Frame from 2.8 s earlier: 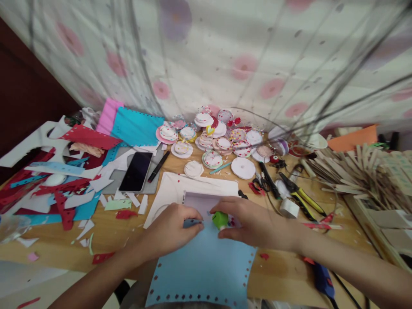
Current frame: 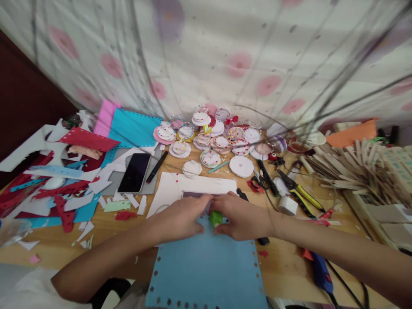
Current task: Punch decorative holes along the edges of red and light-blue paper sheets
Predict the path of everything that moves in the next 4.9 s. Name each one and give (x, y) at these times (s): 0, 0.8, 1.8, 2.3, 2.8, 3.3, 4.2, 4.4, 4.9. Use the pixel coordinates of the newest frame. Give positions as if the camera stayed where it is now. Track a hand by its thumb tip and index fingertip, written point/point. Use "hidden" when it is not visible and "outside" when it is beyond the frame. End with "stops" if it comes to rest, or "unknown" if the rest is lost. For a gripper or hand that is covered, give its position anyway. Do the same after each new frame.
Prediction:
light-blue paper sheet with punched edges: (206, 262) (206, 258) (201, 262) (204, 257) (200, 260) (188, 252) (183, 227) (199, 211) (209, 206)
small green craft hole punch: (216, 219) (216, 218) (217, 218) (217, 213) (221, 205) (245, 210) (251, 226) (245, 228) (278, 207)
left hand: (204, 231)/(215, 202) (220, 236)/(225, 193) (207, 228)/(218, 199) (217, 225)/(222, 191) (204, 224)/(209, 218) (185, 227)/(187, 232) (171, 196)/(171, 198) (186, 187)/(185, 187) (178, 199)/(175, 196)
right hand: (216, 234)/(211, 220) (219, 227)/(211, 217) (219, 228)/(216, 216) (219, 221)/(212, 211) (220, 215)/(217, 209) (242, 217)/(237, 203) (246, 231)/(242, 214) (240, 236)/(238, 219) (276, 211)/(275, 199)

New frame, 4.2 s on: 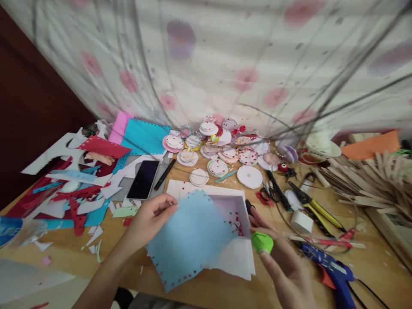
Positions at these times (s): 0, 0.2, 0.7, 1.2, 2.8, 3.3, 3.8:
light-blue paper sheet with punched edges: (190, 238) (207, 223) (217, 218) (161, 205) (165, 207) stops
small green craft hole punch: (262, 243) (255, 246) (293, 231) (260, 249) (223, 263) hidden hidden
shallow white box of paper confetti: (230, 212) (230, 212) (230, 212) (219, 214) (223, 208) stops
left hand: (179, 205)/(178, 207) (194, 197)/(193, 196) (185, 209)/(183, 206) (164, 220)/(171, 219) (168, 228)/(168, 218) unknown
right hand: (257, 248)/(252, 228) (250, 253)/(248, 234) (289, 228)/(288, 214) (255, 246)/(252, 229) (213, 286)/(213, 250) (236, 256)/(229, 245) (259, 252)/(256, 238)

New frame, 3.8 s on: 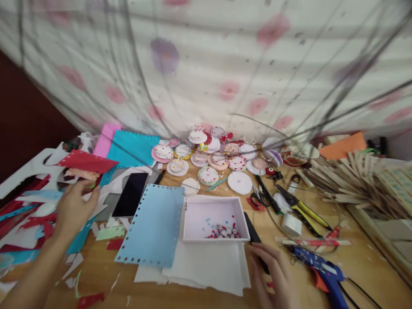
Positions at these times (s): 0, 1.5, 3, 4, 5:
light-blue paper sheet with punched edges: (153, 225) (188, 265) (202, 256) stops
right hand: (253, 263)/(249, 249) (234, 243)/(229, 222) (219, 238)/(206, 226) (211, 249)/(206, 227) (206, 252)/(207, 227)

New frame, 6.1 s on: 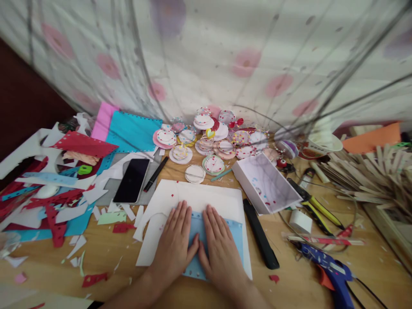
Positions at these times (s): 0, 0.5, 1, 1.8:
left hand: (194, 233)/(193, 208) (194, 234)/(195, 210) (193, 232)/(201, 211) (189, 240)/(186, 210)
right hand: (204, 241)/(203, 213) (204, 241)/(203, 215) (203, 241)/(203, 213) (215, 244)/(222, 218)

